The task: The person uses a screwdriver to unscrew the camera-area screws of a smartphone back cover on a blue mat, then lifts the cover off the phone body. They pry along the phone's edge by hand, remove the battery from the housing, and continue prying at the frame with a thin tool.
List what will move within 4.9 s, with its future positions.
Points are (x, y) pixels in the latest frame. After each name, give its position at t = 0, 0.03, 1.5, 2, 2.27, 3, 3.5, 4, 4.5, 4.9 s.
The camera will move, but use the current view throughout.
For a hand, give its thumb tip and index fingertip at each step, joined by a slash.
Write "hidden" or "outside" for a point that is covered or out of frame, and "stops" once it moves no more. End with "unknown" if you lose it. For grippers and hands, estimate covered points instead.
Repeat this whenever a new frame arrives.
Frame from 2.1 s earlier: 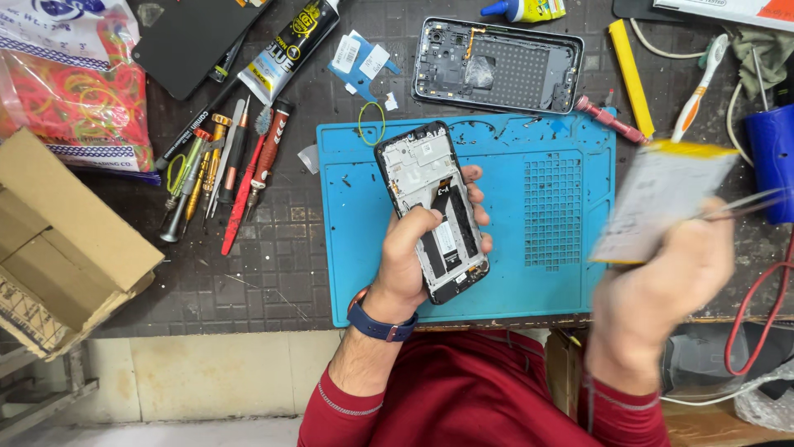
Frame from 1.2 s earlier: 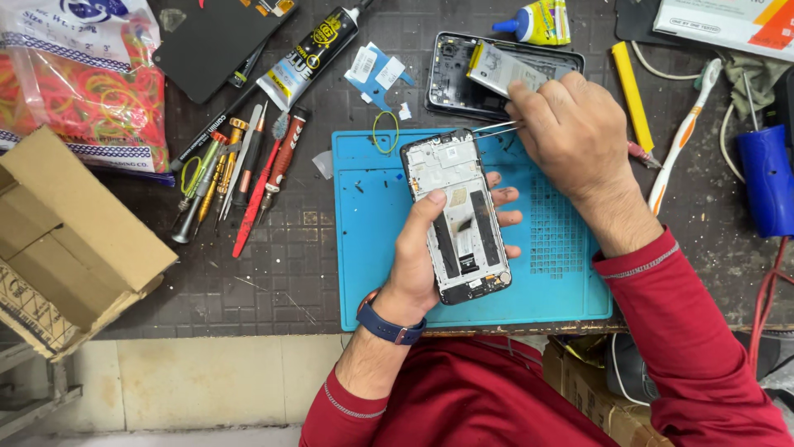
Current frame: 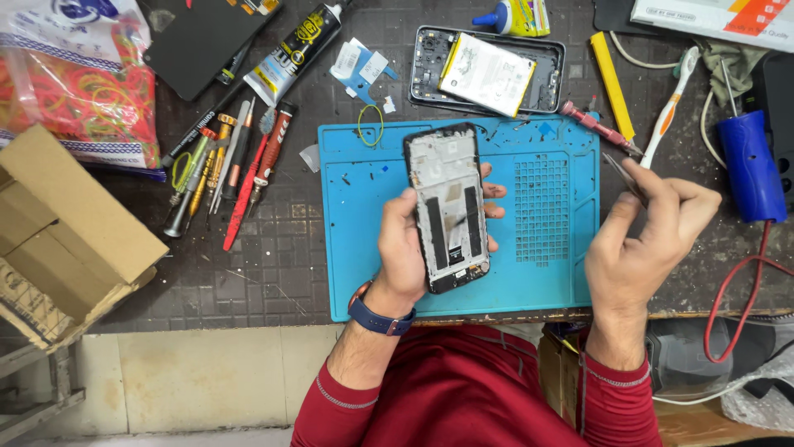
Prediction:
opened smartphone body with flex cable: (447, 209) (448, 209) (450, 231) (457, 225) (461, 224) (457, 220) (458, 220) (455, 220) (447, 222) (448, 221)
metal tweezers: (630, 183) (630, 180) (652, 238) (682, 195) (682, 175) (600, 297) (552, 286) (540, 278) (519, 276) (500, 268)
left hand: (405, 187)/(481, 166) (406, 189)/(481, 166) (410, 225)/(486, 189) (452, 234)/(440, 161) (455, 236)/(441, 167) (449, 219)/(437, 170) (448, 215)/(437, 171) (446, 214)/(437, 174) (437, 216)/(433, 178) (437, 215)/(433, 178)
right hand: (629, 202)/(630, 170) (629, 202)/(629, 175) (643, 232)/(670, 228) (690, 221)/(695, 231) (689, 212)/(682, 213) (556, 286)/(567, 264) (502, 262)/(532, 252) (496, 255)/(523, 251) (480, 251)/(503, 252) (464, 244)/(488, 244)

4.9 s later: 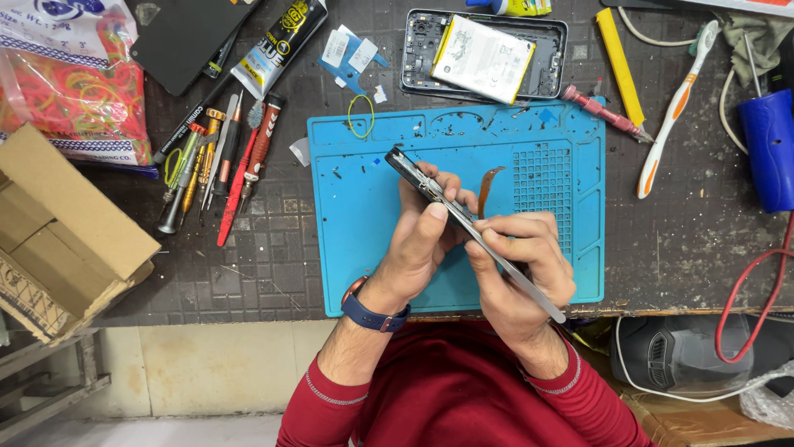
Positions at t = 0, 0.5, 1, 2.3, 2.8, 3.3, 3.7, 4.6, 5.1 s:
opened smartphone body with flex cable: (450, 214) (451, 212) (459, 218) (459, 216) (455, 216) (455, 218) (453, 218) (454, 218) (471, 222)
metal tweezers: (504, 262) (503, 262) (501, 257) (525, 258) (516, 260) (512, 261) (510, 256) (503, 258) (537, 275)
left hand: (439, 207)/(436, 168) (435, 206)/(437, 166) (451, 218)/(445, 171) (445, 216)/(441, 166) (443, 219)/(441, 170) (447, 221)/(444, 172) (445, 218)/(444, 176) (449, 219)/(447, 176) (481, 231)/(452, 182)
right hand: (467, 237)/(492, 237) (474, 254)/(504, 247) (470, 243)/(498, 243) (498, 253)/(523, 244) (487, 251)/(516, 245) (482, 250)/(511, 245) (481, 242)/(505, 240) (477, 247)/(501, 245) (507, 266)/(539, 256)

